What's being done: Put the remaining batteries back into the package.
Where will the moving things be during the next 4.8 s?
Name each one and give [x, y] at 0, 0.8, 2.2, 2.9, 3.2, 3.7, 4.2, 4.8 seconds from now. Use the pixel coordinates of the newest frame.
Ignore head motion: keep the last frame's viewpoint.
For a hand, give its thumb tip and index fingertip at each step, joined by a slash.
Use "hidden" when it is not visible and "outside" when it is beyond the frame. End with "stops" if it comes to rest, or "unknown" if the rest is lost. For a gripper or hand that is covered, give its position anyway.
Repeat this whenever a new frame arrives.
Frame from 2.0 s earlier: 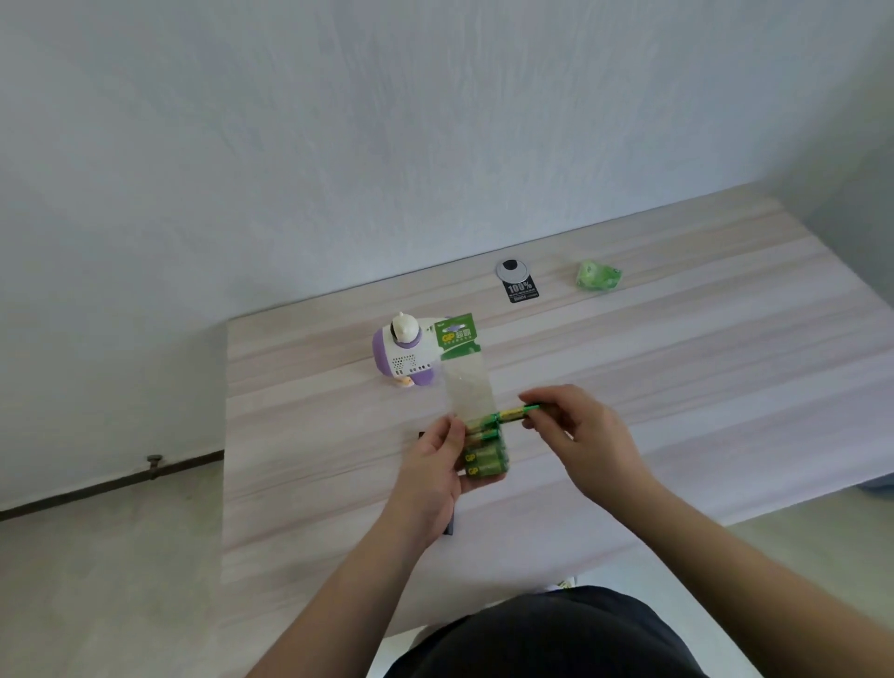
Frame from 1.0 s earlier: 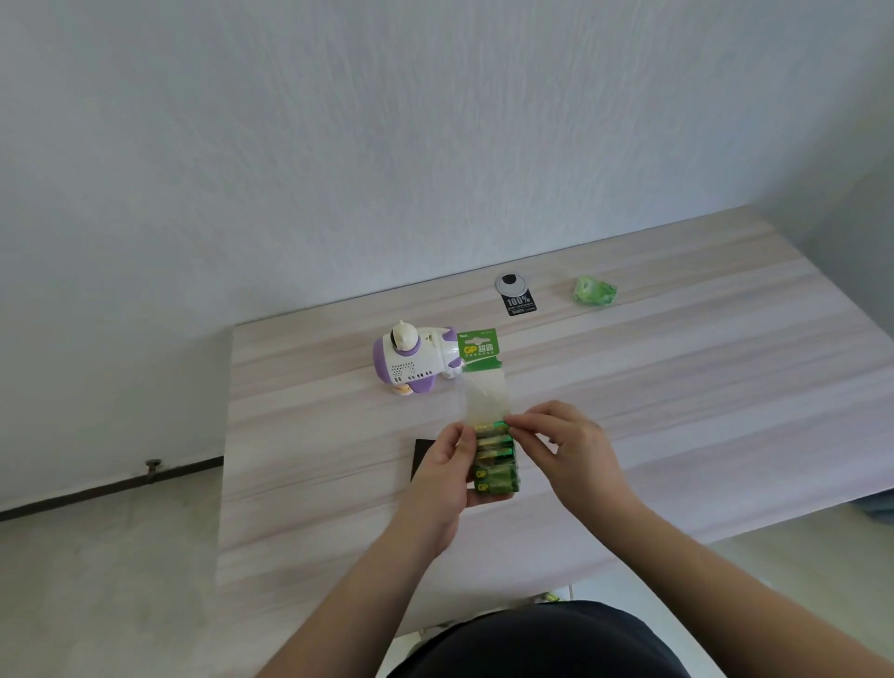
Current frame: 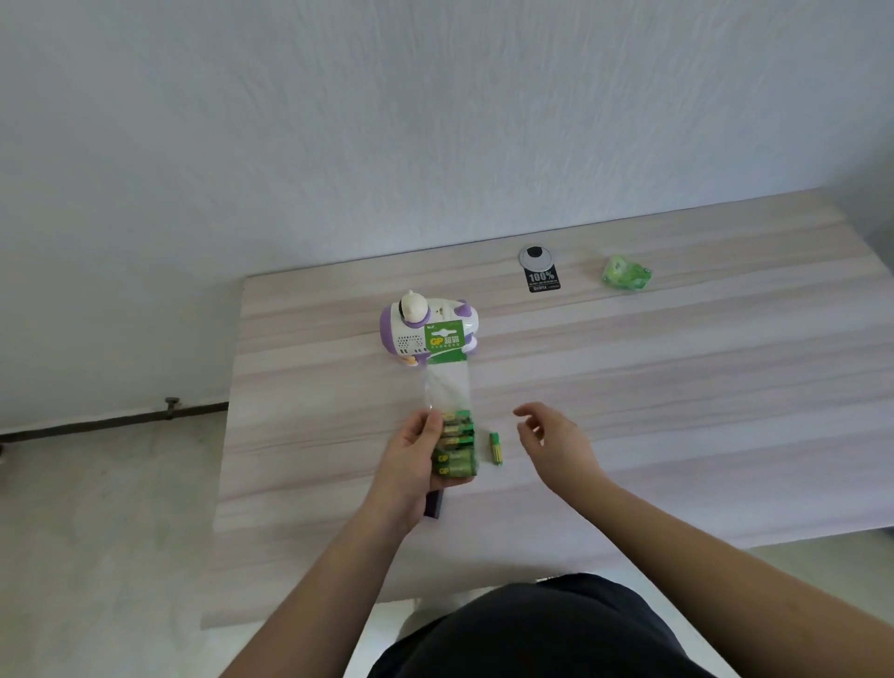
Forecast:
green battery package: [450, 400] [418, 407] [520, 404] [504, 403] [487, 405] [466, 395] [462, 386] [449, 385]
green and gold battery: [455, 418] [424, 426] hidden hidden hidden hidden hidden hidden
green and gold battery: [496, 447] [501, 450] [537, 419] [510, 407] [491, 407] [469, 397] [464, 391] [452, 391]
left hand: [441, 414]/[452, 421] [404, 422]/[422, 427] [490, 419]/[519, 419] [483, 404]/[502, 410] [467, 402]/[485, 411] [449, 399]/[469, 405] [447, 385]/[460, 393] [436, 386]/[448, 396]
right hand: [522, 421]/[515, 411] [509, 454]/[500, 430] [546, 420]/[548, 408] [537, 419]/[522, 394] [517, 429]/[505, 397] [480, 434]/[482, 389] [473, 398]/[480, 383] [454, 390]/[453, 392]

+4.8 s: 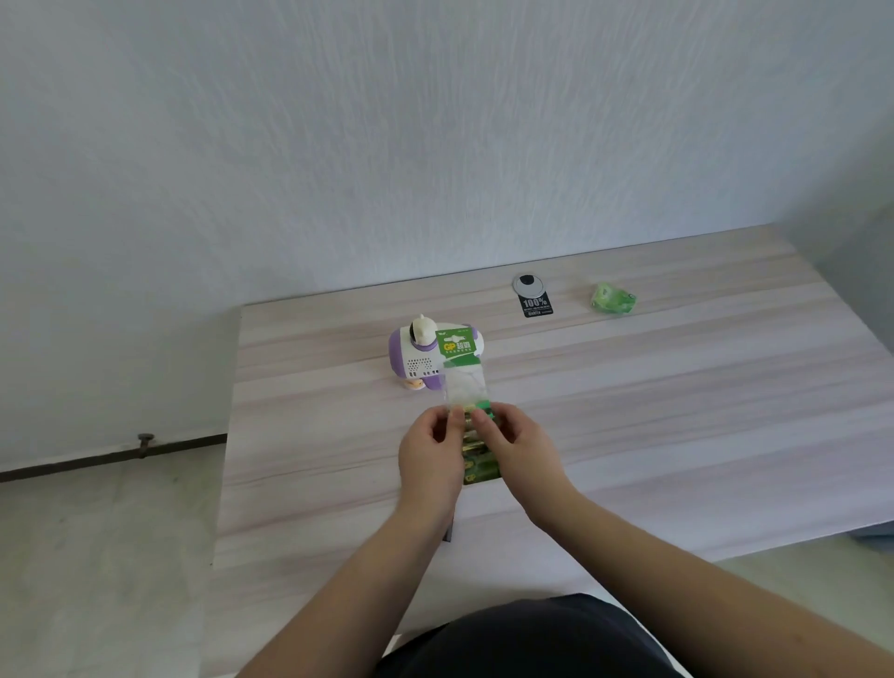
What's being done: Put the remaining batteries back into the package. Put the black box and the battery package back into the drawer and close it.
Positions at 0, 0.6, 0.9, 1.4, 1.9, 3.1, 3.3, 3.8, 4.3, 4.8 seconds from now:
green battery package: [469, 403] [452, 413] [443, 416] [454, 429] [501, 436] [515, 441] [481, 433] [274, 532] hidden hidden
flat black box: [454, 492] [454, 492] [454, 492] [454, 492] [433, 487] [453, 485] [419, 493] outside hidden hidden
left hand: [457, 404]/[469, 413] [438, 411]/[448, 415] [428, 416]/[438, 418] [433, 419]/[449, 433] [442, 473]/[436, 455] [456, 473]/[434, 468] [401, 483]/[393, 470] outside/[134, 646] unknown
right hand: [477, 407]/[473, 410] [462, 416]/[453, 425] [452, 418]/[444, 427] [463, 432]/[453, 440] [510, 441]/[498, 444] [525, 431]/[520, 449] [489, 423]/[485, 441] [271, 508]/[282, 534] unknown

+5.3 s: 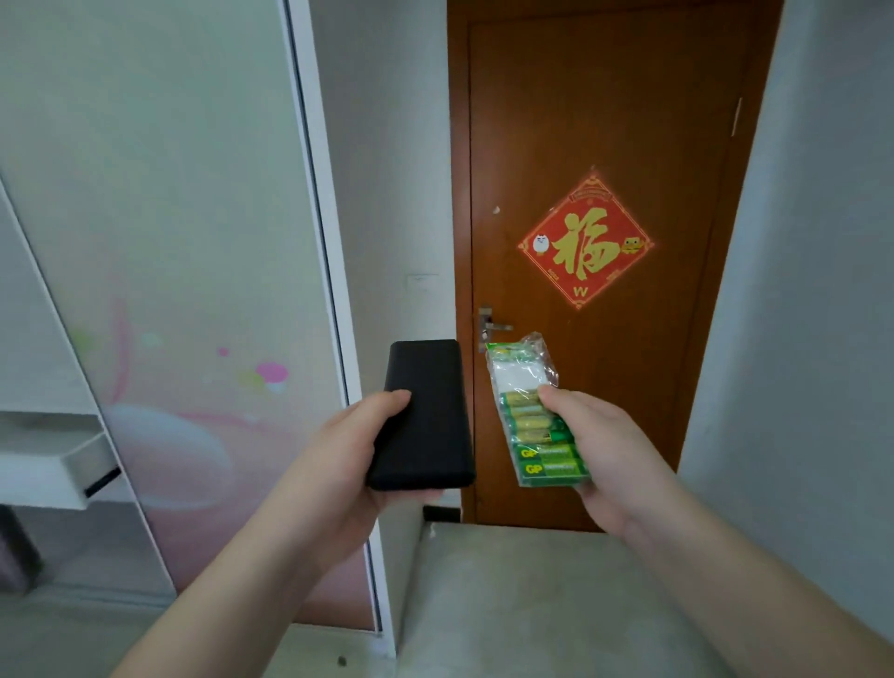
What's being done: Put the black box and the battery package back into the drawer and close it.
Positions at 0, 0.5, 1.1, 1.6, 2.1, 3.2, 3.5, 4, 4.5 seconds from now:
green battery package: [532, 411] [422, 353] [322, 329] [319, 325] [235, 338] [33, 362] [6, 366] outside outside
flat black box: [423, 414] [327, 369] [259, 355] [263, 357] [168, 387] outside outside outside outside
left hand: [413, 395]/[432, 403] [314, 344]/[332, 347] [241, 331]/[256, 333] [263, 331]/[274, 332] [174, 358]/[184, 356] outside outside outside outside
right hand: [537, 386]/[522, 398] [419, 335]/[410, 345] [319, 315]/[315, 326] [317, 315]/[315, 323] [232, 330]/[235, 335] [27, 353]/[30, 360] outside/[2, 363] outside outside

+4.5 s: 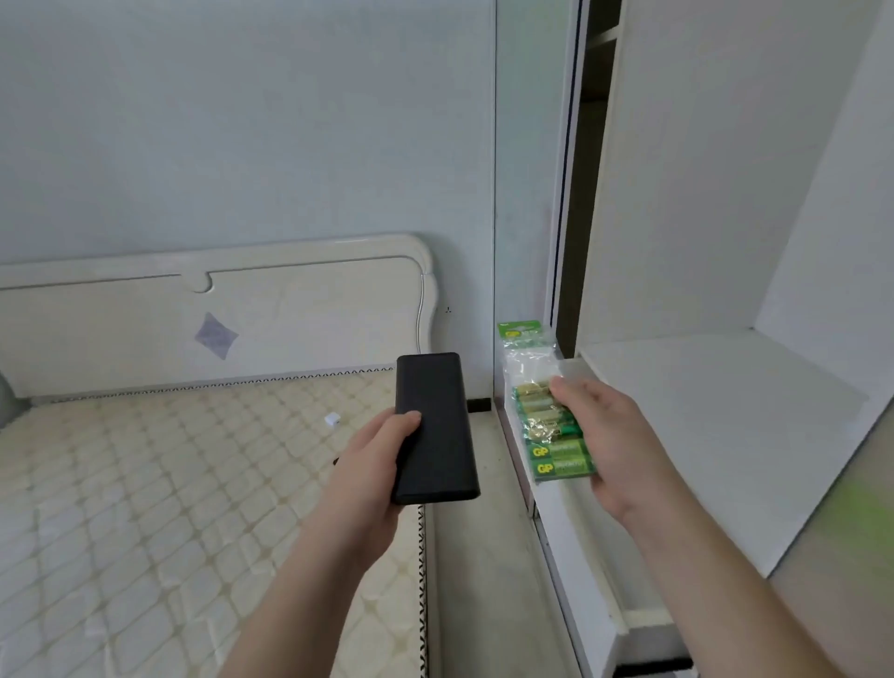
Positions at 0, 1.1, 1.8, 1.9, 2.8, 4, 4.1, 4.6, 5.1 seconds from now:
green battery package: [542, 400] [624, 283] [672, 286] [667, 279] [594, 254] [604, 394] [610, 405] [621, 423] [620, 423]
flat black box: [434, 426] [578, 278] [635, 302] [637, 303] [614, 325] [593, 433] [595, 439] [600, 456] [599, 456]
left hand: [417, 415]/[437, 408] [574, 277]/[588, 279] [633, 303]/[650, 307] [635, 304]/[653, 307] [619, 328]/[633, 340] [597, 437]/[598, 444] [599, 444]/[600, 450] [600, 457]/[598, 454] [601, 456]/[600, 454]
right hand: [544, 379]/[535, 394] [642, 297]/[634, 315] [708, 325]/[696, 340] [710, 327]/[698, 339] [652, 351]/[641, 359] [636, 499]/[623, 503] [639, 510]/[624, 514] [637, 520]/[625, 532] [639, 523]/[635, 536]

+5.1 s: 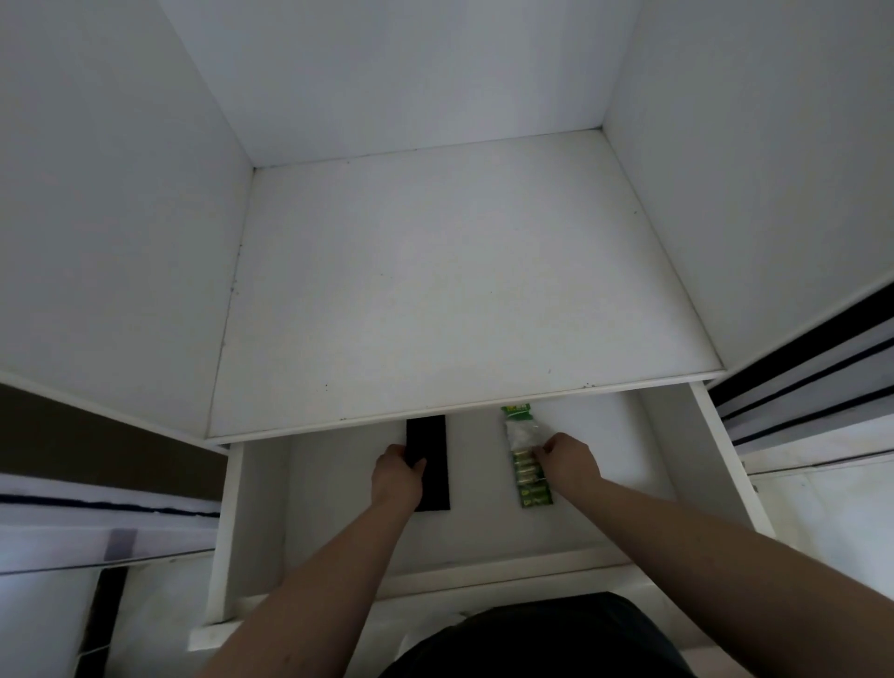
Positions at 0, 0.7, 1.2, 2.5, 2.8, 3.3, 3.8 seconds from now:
white drawer: [482, 506] [482, 506] [486, 504] [465, 448] [464, 434] [461, 422] [458, 422]
left hand: [422, 457]/[407, 453] [434, 471]/[435, 458] [451, 626]/[448, 574] [398, 539]/[401, 490] [397, 501]/[397, 457] [400, 480]/[396, 441] [403, 468]/[389, 442]
right hand: [540, 446]/[547, 454] [558, 452]/[556, 454] [529, 596]/[531, 565] [510, 520]/[521, 480] [508, 477]/[513, 435] [516, 464]/[516, 427] [500, 437]/[502, 412]

